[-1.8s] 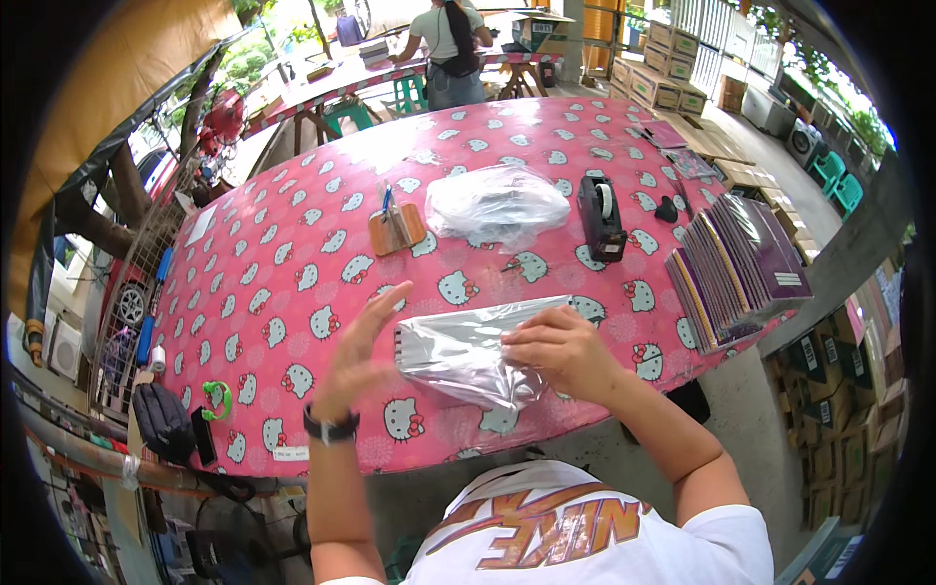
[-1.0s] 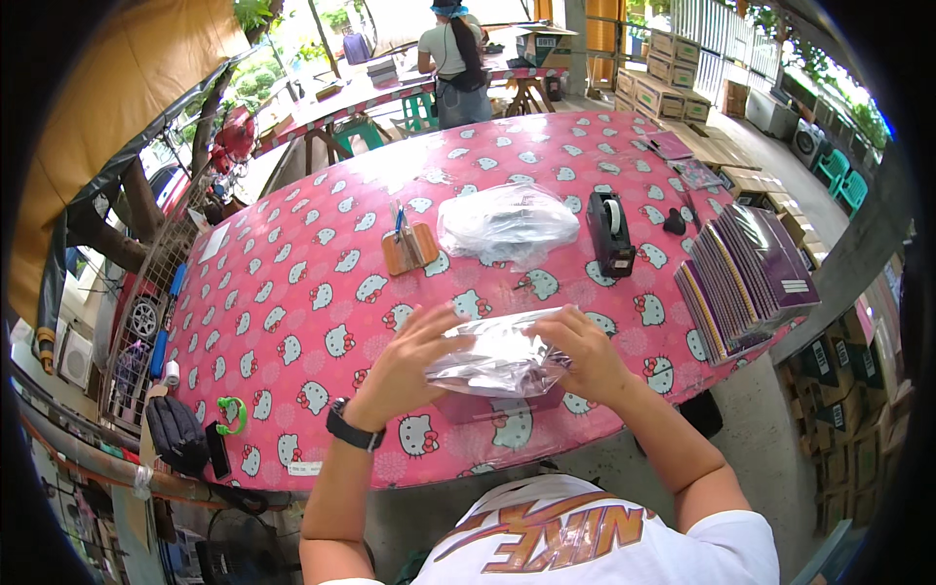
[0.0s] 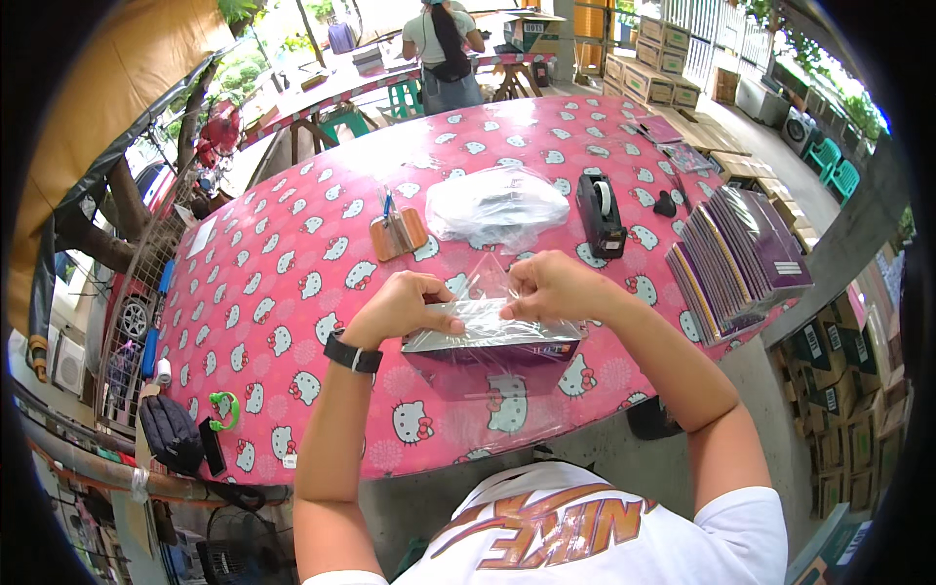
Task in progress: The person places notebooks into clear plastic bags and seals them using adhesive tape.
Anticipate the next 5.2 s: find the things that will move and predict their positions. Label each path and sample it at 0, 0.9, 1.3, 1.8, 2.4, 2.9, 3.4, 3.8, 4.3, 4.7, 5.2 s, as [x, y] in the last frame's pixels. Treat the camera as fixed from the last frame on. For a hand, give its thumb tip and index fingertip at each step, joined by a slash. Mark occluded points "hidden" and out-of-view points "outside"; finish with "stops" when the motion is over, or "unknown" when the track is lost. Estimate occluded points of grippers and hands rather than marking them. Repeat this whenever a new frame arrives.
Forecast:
notebook bundle in clear plastic bag: [491, 345] [494, 289] [499, 331] [499, 328] [499, 330] [501, 333] [500, 332] [497, 329] [496, 331] [528, 308] [705, 360]
strip of clear adhesive tape: hidden hidden hidden hidden hidden [620, 222] [590, 266] [492, 380] hidden hidden hidden
left hand: [456, 328]/[449, 307] [468, 263]/[464, 257] [487, 403]/[489, 404] [492, 398]/[491, 387] [492, 390]/[438, 363] [489, 390]/[440, 365] [491, 389]/[442, 364] [495, 385]/[442, 361] [482, 368]/[423, 344] [409, 339]/[437, 322] [603, 330]/[600, 277]
right hand: [507, 314]/[521, 308] [505, 264]/[512, 258] [524, 403]/[518, 395] [509, 400]/[514, 388] [500, 370]/[513, 360] [618, 220]/[621, 229] [587, 262]/[591, 269] [504, 395]/[507, 375] [537, 332]/[540, 319] [594, 361]/[594, 322] [730, 390]/[730, 341]

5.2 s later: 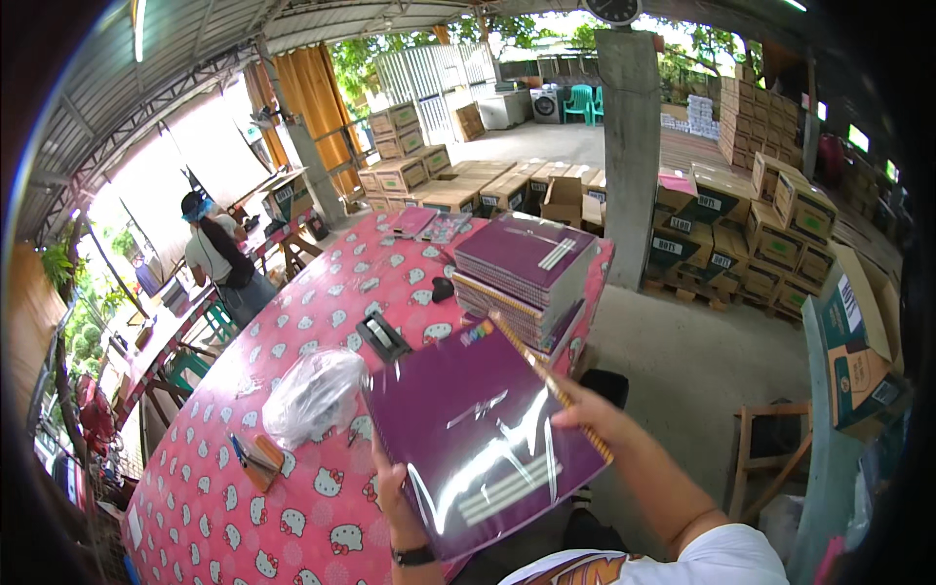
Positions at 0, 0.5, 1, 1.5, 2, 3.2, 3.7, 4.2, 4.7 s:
notebook bundle in clear plastic bag: [483, 436] [534, 230] [524, 237] stops
left hand: [399, 468]/[384, 424] [506, 254]/[481, 251] [501, 254]/[469, 252] outside/[420, 583] outside [494, 500]/[505, 492] [627, 574]/[649, 544] [666, 450]/[660, 436] [586, 456]/[608, 430]
right hand: [554, 418]/[534, 374] [568, 214]/[557, 205] [547, 210]/[561, 213] [639, 317]/[628, 319] outside outside [528, 455]/[516, 451] [560, 454]/[552, 453] [446, 411]/[430, 395]

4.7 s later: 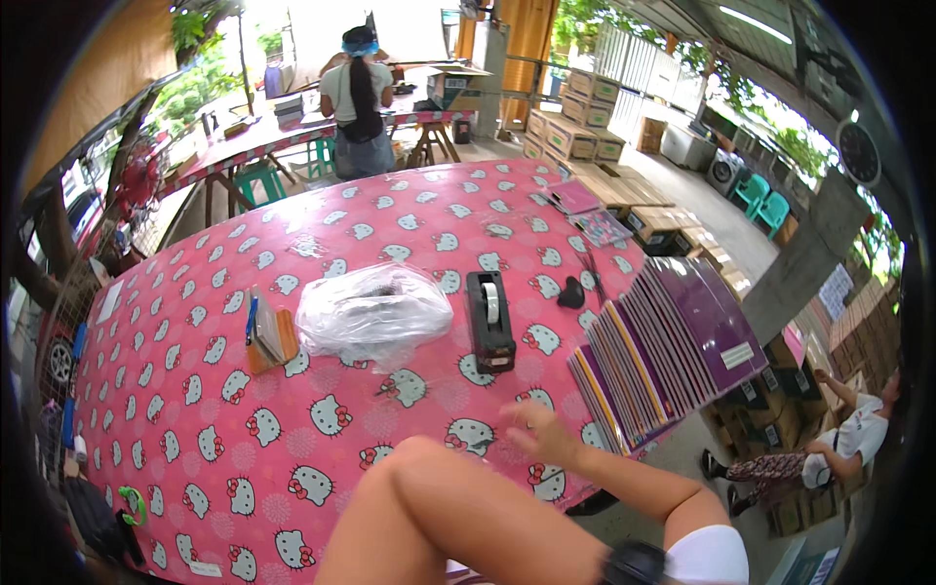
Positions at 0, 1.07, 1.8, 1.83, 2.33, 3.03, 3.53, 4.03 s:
crumpled white plastic bag: [374, 313] [365, 323] [356, 335] stops
black tape dispenser: [490, 320] [474, 342] stops
left hand: outside [371, 399]/[362, 372] [313, 382]/[313, 374] [313, 387]/[314, 380] [463, 437]/[468, 436] [585, 275]/[587, 267] [597, 304]/[595, 302] [252, 348]/[247, 345]
right hand: [509, 437]/[506, 410] [494, 387]/[524, 359] [452, 452]/[446, 438] [460, 459]/[455, 446] [551, 543]/[558, 542] [681, 515]/[680, 512] [640, 485]/[632, 473] [617, 495]/[609, 488]

